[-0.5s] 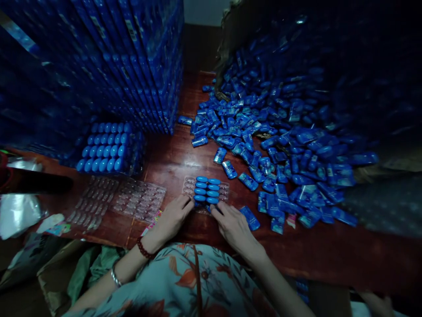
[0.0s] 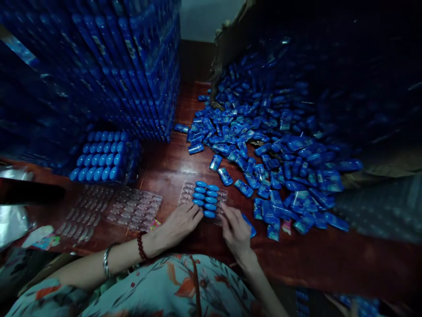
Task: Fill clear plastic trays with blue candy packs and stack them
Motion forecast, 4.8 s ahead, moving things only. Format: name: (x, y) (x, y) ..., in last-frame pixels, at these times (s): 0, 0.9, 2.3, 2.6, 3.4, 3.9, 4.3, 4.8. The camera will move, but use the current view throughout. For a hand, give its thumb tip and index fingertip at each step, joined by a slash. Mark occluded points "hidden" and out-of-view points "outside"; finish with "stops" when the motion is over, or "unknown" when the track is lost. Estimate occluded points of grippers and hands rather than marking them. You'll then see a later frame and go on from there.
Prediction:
clear plastic tray: (203, 203) (203, 203) (203, 203) (205, 198) (207, 188) (207, 200) stops
blue candy pack: (216, 163) (179, 172) (201, 211) hidden hidden (201, 213) stops
blue candy pack: hidden (229, 226) (217, 213) hidden hidden (214, 216) stops
blue candy pack: hidden hidden hidden hidden hidden (244, 194) (240, 191) (230, 183)
left hand: (197, 217)/(202, 213) (181, 169)/(180, 162) (192, 214)/(201, 209) (196, 206)/(207, 205) (208, 183)/(208, 168) (192, 174)/(192, 163) (200, 151)/(193, 145) (199, 156)/(200, 146)
right hand: (222, 213)/(219, 201) (232, 226)/(233, 219) (222, 216)/(217, 210) (227, 202)/(224, 195) (211, 173)/(213, 160) (242, 192)/(239, 185) (242, 195)/(242, 186) (237, 186)/(231, 180)

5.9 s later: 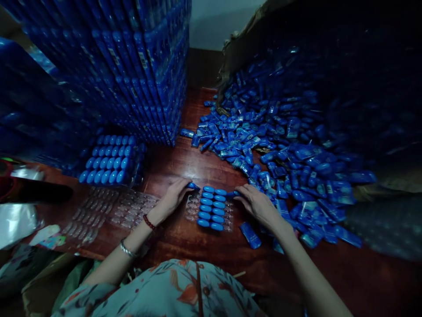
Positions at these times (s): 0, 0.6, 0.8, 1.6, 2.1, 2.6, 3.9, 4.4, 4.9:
blue candy pack: (193, 187) (200, 184) (200, 181) (199, 185) stops
blue candy pack: hidden hidden hidden (227, 153) (187, 188) (196, 187) (194, 192) stops
blue candy pack: hidden hidden hidden (248, 187) (245, 208) (234, 199) stops
blue candy pack: hidden hidden hidden hidden hidden hidden hidden (236, 160) (174, 179)
blue candy pack: hidden hidden hidden hidden hidden hidden (243, 174) (243, 179) (258, 220)
left hand: (190, 189)/(194, 186) (194, 187)/(200, 189) (195, 186)/(200, 185) (222, 155)/(223, 156) (188, 192)/(185, 180) (192, 189)/(197, 186) (194, 188)/(197, 184) (229, 159)/(237, 158) (170, 182)/(171, 175)
right hand: (236, 196)/(233, 192) (234, 192)/(228, 191) (234, 191)/(230, 186) (242, 187)/(246, 185) (247, 210)/(244, 203) (245, 207)/(231, 200) (242, 197)/(236, 188) (237, 181)/(244, 175) (249, 222)/(256, 208)

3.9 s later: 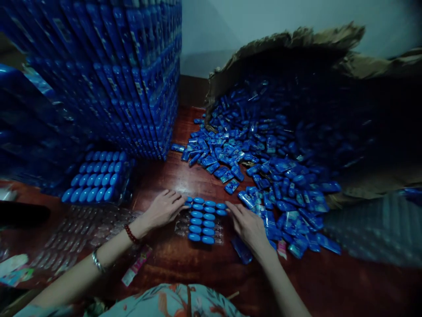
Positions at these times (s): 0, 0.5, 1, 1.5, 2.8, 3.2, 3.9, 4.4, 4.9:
blue candy pack: hidden (225, 174) (165, 194) (177, 211) (184, 211) stops
blue candy pack: (231, 187) (231, 191) (247, 232) (233, 226) (221, 219) stops
blue candy pack: hidden hidden hidden hidden (212, 164) (210, 163) (176, 221) (180, 216) (183, 219)
blue candy pack: hidden hidden hidden hidden (229, 179) (230, 190) (223, 229) (218, 229) (221, 224)
left hand: (185, 202)/(188, 198) (218, 172)/(226, 171) (160, 197)/(162, 189) (171, 217)/(185, 208) (211, 174)/(216, 170) (203, 171)/(214, 167) (174, 224)/(174, 220) (179, 225)/(189, 220) (174, 224)/(174, 205)
right hand: (231, 209)/(225, 201) (226, 194)/(233, 187) (239, 234)/(245, 220) (235, 229)/(236, 218) (234, 183)/(229, 176) (230, 191)/(230, 186) (228, 233)/(222, 225) (221, 235)/(213, 234) (253, 264)/(271, 247)

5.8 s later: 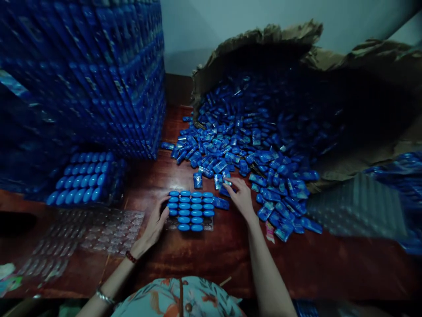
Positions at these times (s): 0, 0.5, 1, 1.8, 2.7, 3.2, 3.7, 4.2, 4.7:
blue candy pack: (198, 180) (197, 180) (170, 183) (168, 222) (168, 218) stops
blue candy pack: (222, 203) (221, 208) (221, 208) (209, 226) stops
blue candy pack: hidden hidden hidden hidden (218, 167) (162, 183) (165, 229) (167, 230) (171, 222)
blue candy pack: hidden (225, 195) (225, 195) (225, 195) (225, 194) (235, 228) (209, 236) (207, 236) (214, 228)
left hand: (168, 208)/(170, 198) (200, 185)/(200, 174) (170, 181)/(168, 177) (163, 228)/(173, 223) (205, 176)/(213, 176) (164, 185)/(165, 183) (159, 232)/(166, 224) (162, 237)/(169, 232) (166, 225)/(173, 226)
right hand: (223, 186)/(221, 179) (221, 212)/(221, 200) (222, 213)/(220, 199) (218, 230)/(208, 220) (228, 194)/(232, 186) (236, 230)/(235, 225) (218, 243)/(209, 234) (217, 244)/(205, 238) (216, 231)/(220, 228)

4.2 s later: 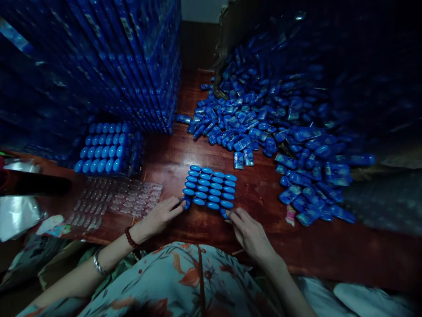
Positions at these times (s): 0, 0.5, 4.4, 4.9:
clear plastic tray: (208, 190) (208, 190) (104, 142) (84, 136)
clear plastic tray: (136, 198) (136, 198) (136, 198) (180, 203)
blue candy pack: (225, 213) (232, 206) hidden hidden
left hand: (181, 210)/(188, 206) (184, 199)/(191, 200) unknown
right hand: (235, 221)/(223, 214) (235, 210)/(239, 206) (136, 125)/(133, 123) (188, 196)/(182, 185)

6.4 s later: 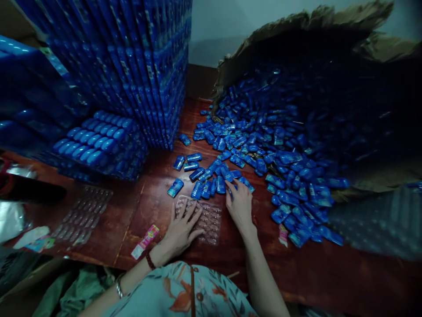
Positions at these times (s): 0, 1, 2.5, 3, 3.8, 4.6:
blue candy pack: (175, 188) (186, 203) hidden hidden (200, 205) (194, 210)
blue candy pack: hidden (211, 189) (211, 189) (215, 188) (207, 207) (205, 210)
blue candy pack: (197, 190) (197, 190) (197, 190) (197, 190) (197, 190) (171, 197)
blue candy pack: hidden (229, 192) (229, 192) (229, 192) (229, 192) (229, 207)
left hand: (201, 227)/(202, 208) (186, 195)/(184, 192) (189, 201)/(195, 200) (190, 200)/(196, 199) (197, 206)/(201, 199) (172, 199)/(170, 189)
right hand: (229, 191)/(224, 183) (223, 212)/(224, 202) (220, 207)/(217, 197) (216, 191)/(211, 184) (211, 208)/(209, 202) (230, 212)/(232, 211)

